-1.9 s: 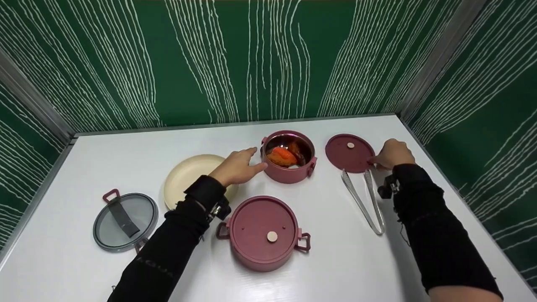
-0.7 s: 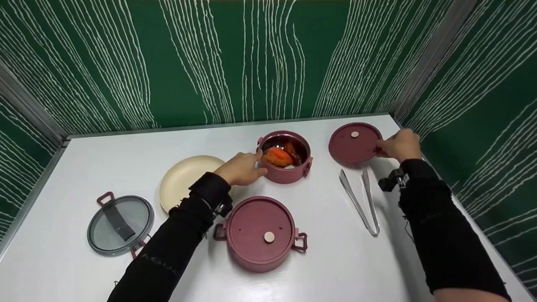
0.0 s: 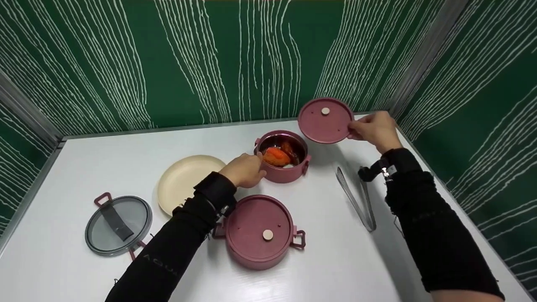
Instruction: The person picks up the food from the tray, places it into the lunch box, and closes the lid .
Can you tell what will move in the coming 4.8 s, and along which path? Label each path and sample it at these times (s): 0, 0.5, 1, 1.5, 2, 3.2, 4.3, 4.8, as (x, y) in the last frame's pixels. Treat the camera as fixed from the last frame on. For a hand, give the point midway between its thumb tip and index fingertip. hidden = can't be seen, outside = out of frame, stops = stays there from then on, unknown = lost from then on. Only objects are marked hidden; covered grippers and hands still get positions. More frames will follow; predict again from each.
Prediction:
maroon inner lid with cream valve: (326, 121) (286, 140) (282, 147) (283, 148) (283, 149) (281, 148) (282, 153) (278, 148)
left hand: (274, 161) (273, 153) (271, 147) (274, 148) (278, 142) unknown
right hand: (359, 125) (321, 141) (315, 149) (319, 151) (313, 135) (301, 142) (305, 162) (302, 157)

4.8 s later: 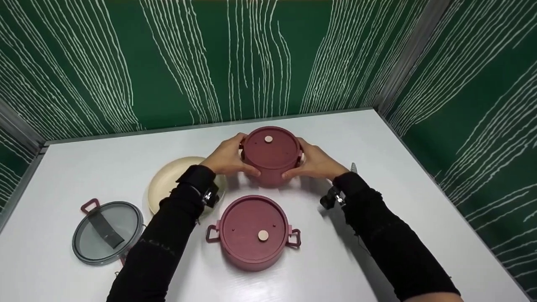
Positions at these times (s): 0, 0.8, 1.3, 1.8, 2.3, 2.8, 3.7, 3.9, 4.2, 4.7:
maroon inner lid with cream valve: (271, 148) (258, 149) (251, 184) (252, 210) (254, 216) (254, 215) (249, 208) stops
maroon lunch box tier with food: (271, 159) (259, 162) (252, 196) (252, 221) (255, 226) (254, 226) (250, 219) stops
left hand: (268, 155) (254, 161) (246, 199) (247, 224) (248, 228) (248, 233) (238, 227) (231, 225) (225, 226) (225, 231)
right hand: (295, 155) (285, 158) (282, 190) (281, 214) (286, 221) (284, 220) (289, 207) (292, 206) (296, 205) (297, 211)

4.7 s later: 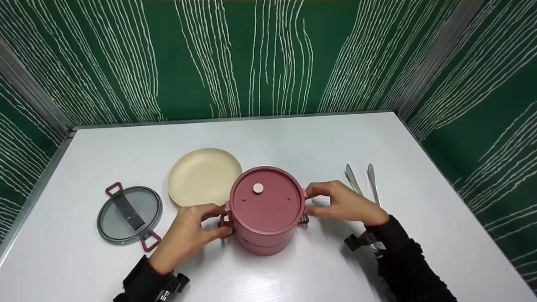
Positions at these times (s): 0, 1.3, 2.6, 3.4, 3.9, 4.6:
left hand: (242, 222) (246, 181) (249, 184) (245, 180) (224, 211) (228, 227)
right hand: (313, 207) (296, 175) (296, 178) (299, 168) (314, 197) (317, 215)

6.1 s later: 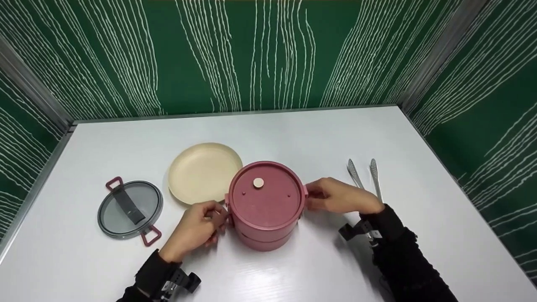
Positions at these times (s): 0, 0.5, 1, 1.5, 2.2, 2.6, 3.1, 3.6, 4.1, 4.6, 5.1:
transparent gray lid with handle and red clips: (130, 209) (130, 209) (130, 209) (131, 209) (128, 202) (138, 177) (185, 160) (236, 167) (266, 184) (269, 189) (269, 191)
left hand: (237, 215) (215, 195) (139, 191) (136, 203) (130, 198) (139, 167) (190, 144) (245, 151) (279, 169) (286, 174) (287, 179)
right hand: (312, 203) (308, 172) (302, 175) (301, 176) (307, 170) (309, 167) (313, 167) (320, 162) (322, 168) (314, 175) (307, 183)

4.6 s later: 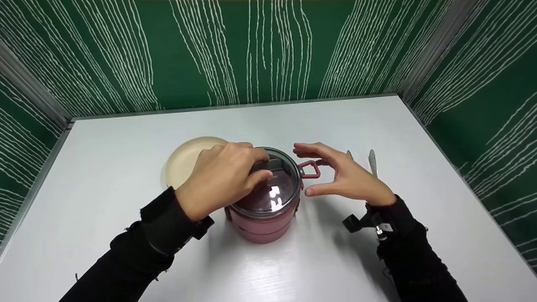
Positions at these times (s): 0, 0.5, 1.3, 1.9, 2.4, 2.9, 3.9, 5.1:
left hand: (280, 167) (282, 172) (260, 174) (248, 187) (248, 188) (238, 189) (235, 182) (247, 156)
right hand: (310, 167) (303, 175) (301, 178) (299, 178) (300, 178) (302, 182) (306, 177) (287, 150)

